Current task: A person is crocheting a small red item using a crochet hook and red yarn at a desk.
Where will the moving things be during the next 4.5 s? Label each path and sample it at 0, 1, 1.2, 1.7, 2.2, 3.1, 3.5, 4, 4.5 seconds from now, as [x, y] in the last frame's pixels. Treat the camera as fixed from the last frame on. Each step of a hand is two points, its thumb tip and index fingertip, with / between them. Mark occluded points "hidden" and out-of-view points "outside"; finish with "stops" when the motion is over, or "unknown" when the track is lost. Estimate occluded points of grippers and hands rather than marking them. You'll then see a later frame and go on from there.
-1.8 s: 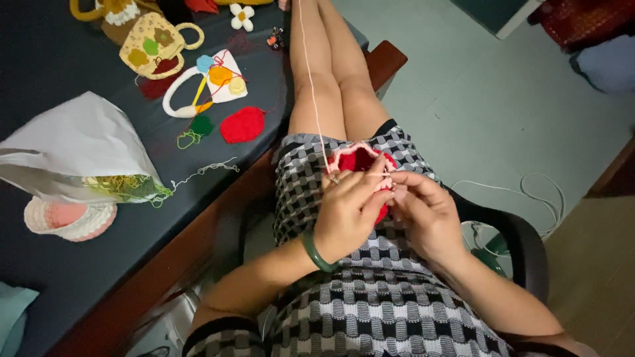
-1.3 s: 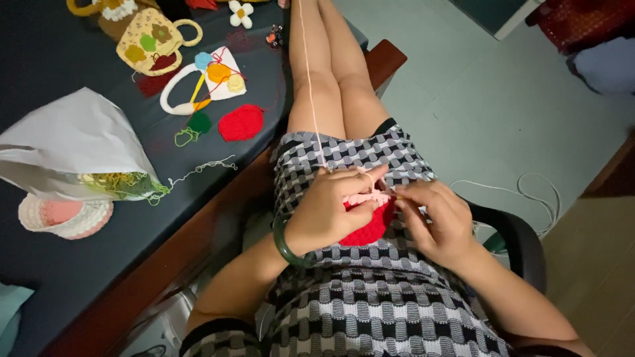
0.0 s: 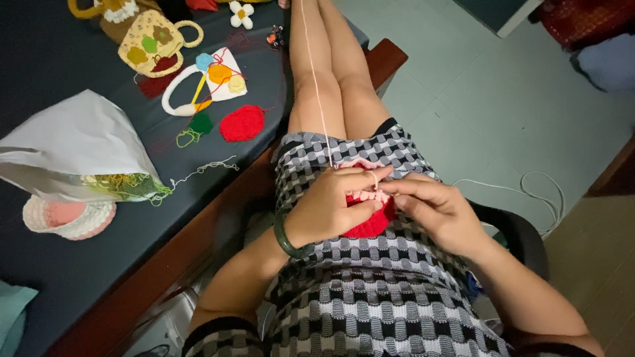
red crochet piece with pink edging: [366, 210] [359, 206] [362, 202] [353, 169] [349, 157] [364, 197] [362, 172] [357, 220] [352, 225]
yellow-handled crochet hook: [388, 192] [382, 192] [382, 191] [387, 186] [391, 180] [382, 185] [385, 183] [396, 195] [400, 199]
left hand: [377, 199]/[393, 173] [366, 195]/[373, 195] [370, 196]/[374, 192] [376, 190]/[369, 185] [381, 189]/[377, 174] [373, 187]/[376, 174] [375, 184]/[380, 170] [368, 204]/[368, 199] [360, 209]/[364, 209]
right hand: [399, 201]/[381, 188] [416, 207]/[391, 193] [413, 210]/[389, 193] [393, 188]/[381, 175] [397, 186]/[388, 173] [402, 197]/[382, 183] [388, 192]/[383, 180] [396, 202]/[401, 185] [409, 204]/[404, 191]

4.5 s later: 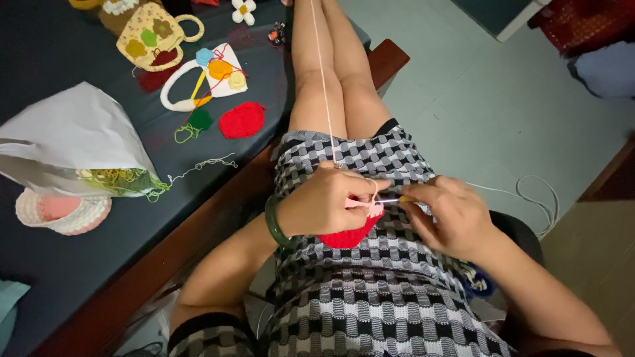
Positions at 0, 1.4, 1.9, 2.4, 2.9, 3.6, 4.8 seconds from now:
red crochet piece with pink edging: [353, 224] [369, 196] [374, 177] [373, 199] [360, 157] [357, 208] [364, 171]
yellow-handled crochet hook: [402, 199] hidden hidden hidden hidden [393, 194] [384, 198]
left hand: [362, 208]/[366, 208] [374, 189]/[377, 187] [388, 183]/[382, 167] [381, 190]/[385, 186] [382, 183]/[390, 161] [366, 202]/[384, 183] [356, 175]/[356, 168]
right hand: [410, 204]/[406, 191] [417, 202]/[396, 188] [405, 188]/[392, 174] [409, 198]/[390, 181] [396, 189]/[391, 173] [404, 201]/[402, 193] [404, 224]/[398, 206]

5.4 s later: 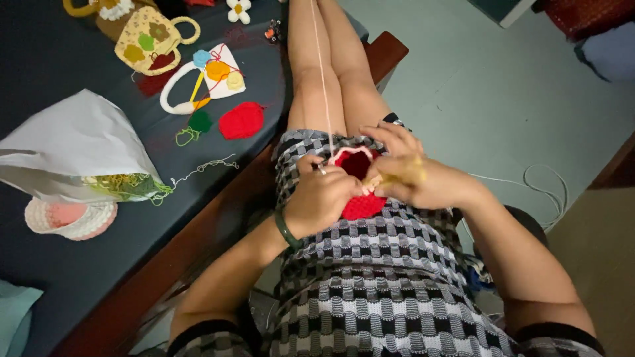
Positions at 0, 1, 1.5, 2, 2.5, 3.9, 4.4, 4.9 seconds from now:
red crochet piece with pink edging: [359, 186] [353, 184] [352, 182] [351, 235] [354, 224] [359, 185] [360, 184] [362, 197]
yellow-handled crochet hook: [399, 178] [397, 132] [396, 145] [405, 204] [390, 191] [375, 177] [389, 180] [391, 183]
left hand: [359, 188]/[357, 194] [358, 165]/[352, 173] [356, 169]/[343, 177] [391, 218]/[376, 221] [383, 198]/[378, 204] [362, 183]/[363, 180] [364, 181]/[372, 176] [368, 190]/[381, 166]
right hand: [373, 196]/[363, 180] [376, 175]/[368, 169] [421, 157]/[461, 92] [411, 210]/[393, 203] [415, 200]/[388, 192] [402, 185]/[379, 177] [393, 183]/[376, 174] [394, 187]/[377, 178]

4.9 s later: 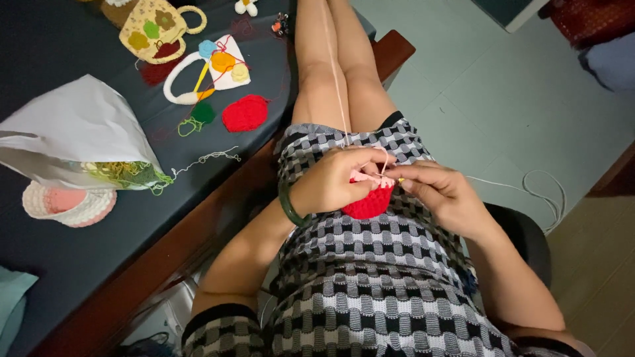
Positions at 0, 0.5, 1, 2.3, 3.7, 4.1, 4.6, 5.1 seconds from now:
yellow-handled crochet hook: [400, 179] [398, 180] [398, 180] [390, 184] [399, 185] [401, 187] [383, 188] [389, 180]
left hand: [376, 186]/[390, 162] [374, 189]/[390, 166] [370, 189]/[389, 165] [366, 189]/[390, 168] [369, 187]/[389, 166] [369, 187]/[391, 167] [365, 184]/[389, 168] [367, 177]/[387, 159]
right hand: [403, 184]/[386, 175] [405, 185]/[386, 177] [408, 184]/[387, 176] [417, 190]/[390, 181] [402, 191]/[385, 178] [403, 194]/[385, 182] [412, 199]/[391, 186] [407, 198]/[385, 180]

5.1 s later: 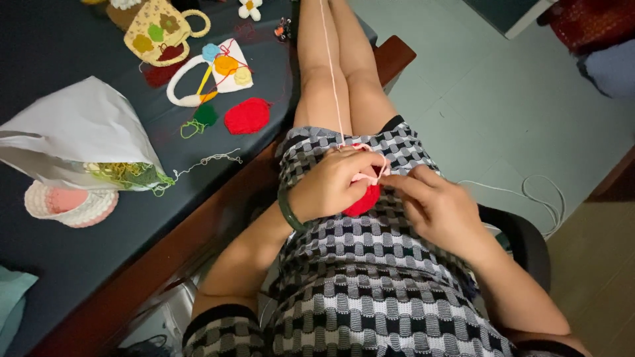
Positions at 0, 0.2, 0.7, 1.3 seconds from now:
red crochet piece with pink edging: [364, 188] [367, 179] [375, 163] [368, 181]
yellow-handled crochet hook: [391, 182] [393, 179] [399, 172] [385, 174]
left hand: [368, 180]/[388, 162] [374, 173]/[390, 151] [392, 171]/[394, 143] [373, 174]/[386, 157]
right hand: [408, 201]/[386, 182] [403, 191]/[386, 174] [399, 178]/[397, 167] [411, 187]/[393, 173]

